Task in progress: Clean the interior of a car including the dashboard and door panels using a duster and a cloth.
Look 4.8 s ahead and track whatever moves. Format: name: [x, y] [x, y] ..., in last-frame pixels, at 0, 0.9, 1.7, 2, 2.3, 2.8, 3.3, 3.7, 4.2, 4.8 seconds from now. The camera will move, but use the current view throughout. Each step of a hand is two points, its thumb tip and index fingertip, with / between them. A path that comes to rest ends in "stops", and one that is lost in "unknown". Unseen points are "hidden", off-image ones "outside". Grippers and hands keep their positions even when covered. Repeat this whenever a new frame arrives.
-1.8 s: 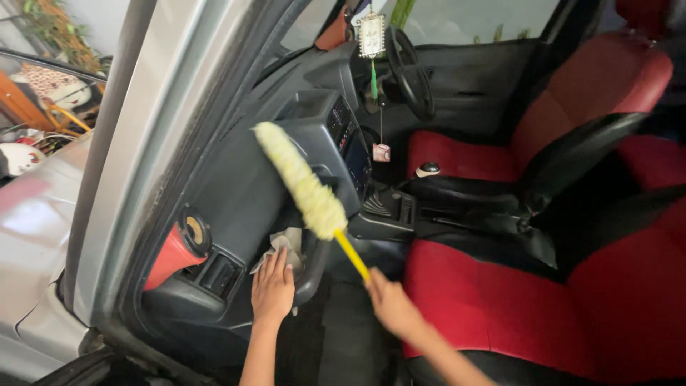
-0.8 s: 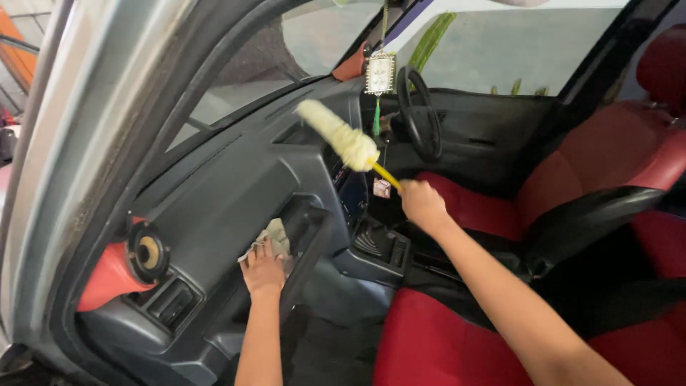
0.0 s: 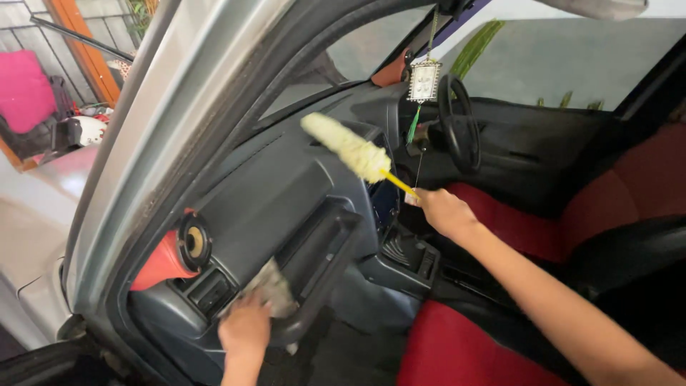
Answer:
yellow fluffy duster: [362, 157] [352, 157] [328, 200] [294, 237] [339, 230] [357, 233] [325, 249] [297, 301] [321, 238] [319, 218]
gray cleaning cloth: [265, 293] [262, 301] [259, 304] [267, 287] [267, 311] [251, 301] [260, 315] [243, 314] [270, 275] [305, 227]
left hand: [276, 298]/[262, 279] [268, 309]/[251, 302] [268, 304]/[253, 295] [276, 295]/[267, 276] [281, 327]/[265, 306] [258, 312]/[245, 291] [276, 333]/[257, 314] [273, 327]/[255, 308] [275, 295]/[271, 270] [324, 234]/[319, 214]
right hand: [417, 200]/[416, 195] [408, 205]/[410, 206] [387, 259]/[385, 249] [399, 295]/[391, 281] [404, 308]/[397, 297] [413, 312]/[410, 299] [403, 336]/[400, 322] [404, 385]/[398, 358] [382, 338]/[381, 320] [370, 292]/[370, 277]

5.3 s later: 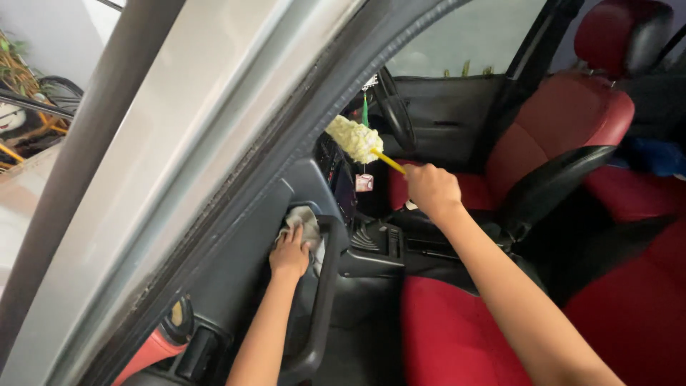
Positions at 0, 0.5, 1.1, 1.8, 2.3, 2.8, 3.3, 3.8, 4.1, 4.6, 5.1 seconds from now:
yellow fluffy duster: [358, 140] [325, 137] [324, 122] [322, 194] [308, 258] [333, 257] [383, 275] [356, 272] [328, 296] [343, 244] [336, 282]
gray cleaning cloth: [302, 229] [296, 243] [300, 242] [279, 300] [267, 316] [245, 340] [248, 367] [256, 377] [261, 378] [274, 312] [245, 378]
left hand: [308, 244]/[298, 223] [303, 257]/[288, 236] [304, 263]/[296, 237] [289, 320]/[275, 295] [286, 328]/[265, 308] [257, 351]/[234, 331] [263, 383]/[236, 369] outside [293, 383]/[253, 377] [274, 321]/[261, 305] outside
right hand: [408, 177]/[409, 177] [363, 157]/[363, 160] [358, 136]/[359, 139] [411, 227]/[402, 210] [410, 328]/[400, 312] [417, 342]/[409, 323] [473, 361]/[462, 341] [461, 353]/[449, 335] outside/[431, 366] [425, 323]/[419, 309] [452, 353]/[442, 338]

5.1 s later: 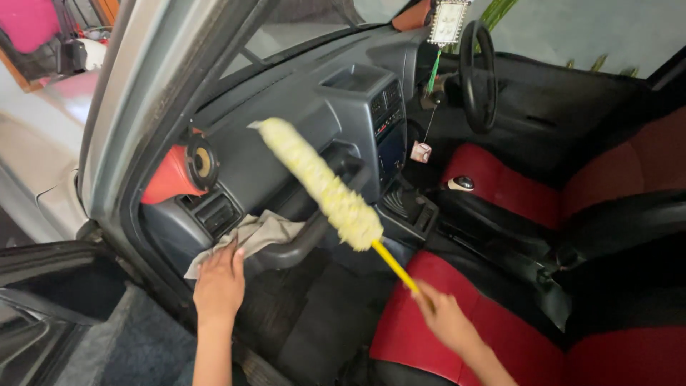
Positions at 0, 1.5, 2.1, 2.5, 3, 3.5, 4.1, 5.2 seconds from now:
yellow fluffy duster: [341, 207] [355, 206] [357, 200] [346, 208] [320, 213] [327, 193] [315, 194] [280, 226]
gray cleaning cloth: [249, 238] [251, 242] [228, 283] [209, 301] [222, 314] [228, 268] [252, 251] [243, 259]
left hand: [242, 251]/[234, 239] [245, 264]/[241, 246] [198, 267]/[221, 268] [221, 298]/[201, 314] [222, 310]/[209, 307] [211, 269]/[206, 254] [276, 225]/[267, 222] [276, 245]/[264, 223]
right hand: [414, 296]/[414, 285] [404, 303]/[404, 289] [395, 298]/[393, 287] [380, 309]/[380, 297] [362, 320]/[363, 304] [351, 294]/[358, 281] [340, 289]/[346, 276] [344, 317]/[348, 298]

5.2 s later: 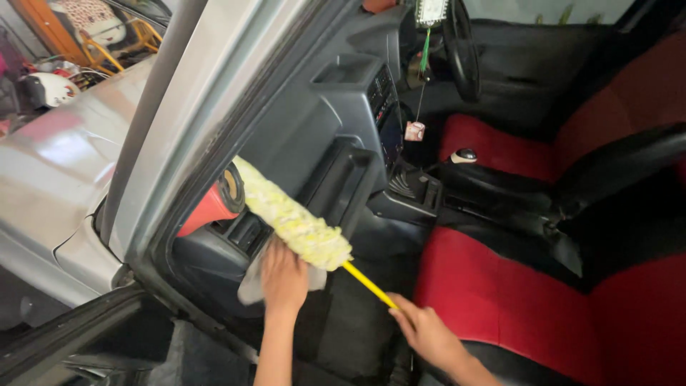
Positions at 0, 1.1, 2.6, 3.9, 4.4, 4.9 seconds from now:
yellow fluffy duster: [307, 234] [336, 176] [333, 218] [361, 192] [329, 221] [348, 216]
gray cleaning cloth: [277, 274] [279, 249] [281, 267] [273, 268] [276, 264] [280, 268]
left hand: [306, 253]/[289, 234] [305, 228]/[288, 216] [308, 250]/[284, 237] [302, 257]/[280, 244] [305, 251]/[285, 234] [308, 254]/[286, 235]
right hand: [392, 310]/[390, 291] [406, 249]/[403, 239] [433, 290]/[426, 270] [421, 280]/[417, 271] [409, 317]/[406, 302] [409, 306]/[407, 294]

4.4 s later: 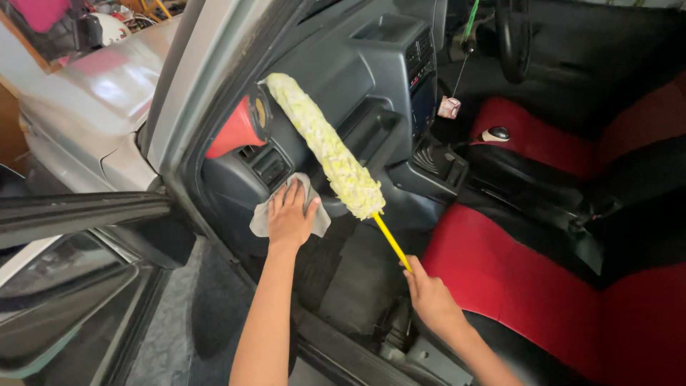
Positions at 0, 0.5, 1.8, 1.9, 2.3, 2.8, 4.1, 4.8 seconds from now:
yellow fluffy duster: [344, 174] [363, 172] [354, 165] [362, 149] [320, 160] [348, 135] [349, 160] [316, 168]
left hand: [318, 201]/[301, 183] [320, 203]/[302, 184] [318, 195]/[301, 176] [318, 192]/[303, 173] [314, 191]/[307, 174] [305, 203]/[296, 185] [317, 183]/[305, 168] [311, 187]/[301, 172]
right hand: [406, 272]/[406, 260] [408, 263]/[408, 253] [419, 255]/[413, 243] [424, 237]/[422, 225] [369, 251]/[373, 233] [369, 224]/[376, 209] [413, 249]/[412, 238] [396, 239]/[394, 226]

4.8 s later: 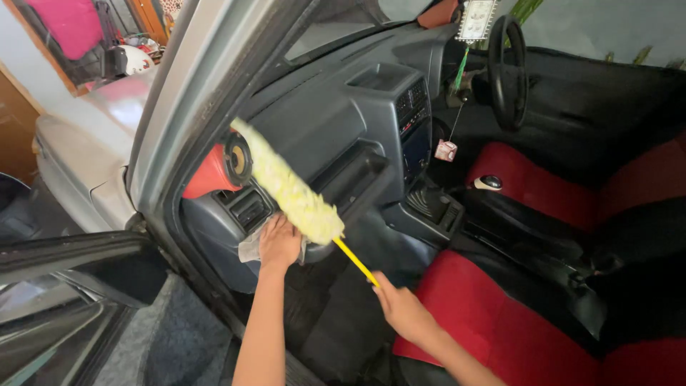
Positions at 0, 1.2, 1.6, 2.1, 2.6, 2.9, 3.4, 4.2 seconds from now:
yellow fluffy duster: [303, 207] [310, 210] [347, 185] [360, 176] [359, 185] [315, 208] [336, 213] [341, 209]
gray cleaning cloth: [268, 241] [273, 240] [289, 229] [289, 232] [289, 230] [281, 237] [276, 232] [265, 259]
left hand: [299, 223]/[291, 208] [303, 228]/[296, 210] [310, 227]/[305, 204] [309, 229]/[307, 207] [309, 230]/[305, 207] [307, 227]/[301, 205] [302, 227]/[292, 205] [283, 251]/[275, 230]
right hand: [376, 285]/[376, 271] [383, 305]/[385, 288] [380, 287]/[387, 273] [382, 269]/[389, 259] [385, 277]/[390, 266] [384, 316]/[387, 297] [393, 315]/[398, 295] [416, 309]/[417, 291]

